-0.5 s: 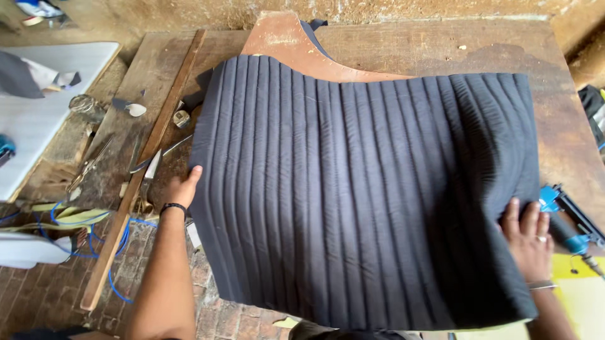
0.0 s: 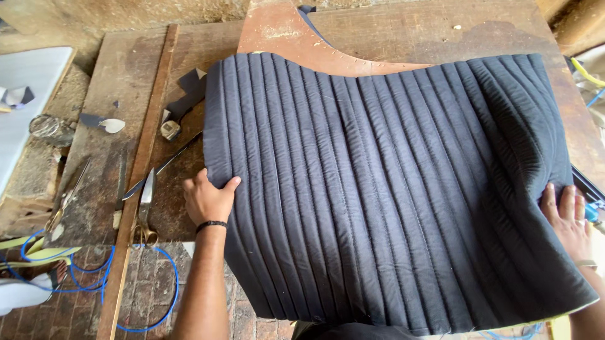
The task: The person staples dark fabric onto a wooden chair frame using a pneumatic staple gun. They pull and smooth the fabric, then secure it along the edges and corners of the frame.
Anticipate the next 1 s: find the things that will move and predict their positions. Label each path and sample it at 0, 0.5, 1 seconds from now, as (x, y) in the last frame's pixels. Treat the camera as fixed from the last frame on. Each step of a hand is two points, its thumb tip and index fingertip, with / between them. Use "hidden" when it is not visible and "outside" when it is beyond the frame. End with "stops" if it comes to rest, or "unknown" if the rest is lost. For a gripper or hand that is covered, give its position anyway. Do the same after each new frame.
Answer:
dark quilted fabric: (388, 194) (365, 185) (321, 149)
left hand: (237, 178)/(201, 171) (209, 109)/(184, 110) (166, 69)/(138, 72)
right hand: (531, 220)/(553, 183) (530, 221)/(552, 194) (526, 232)/(548, 206)

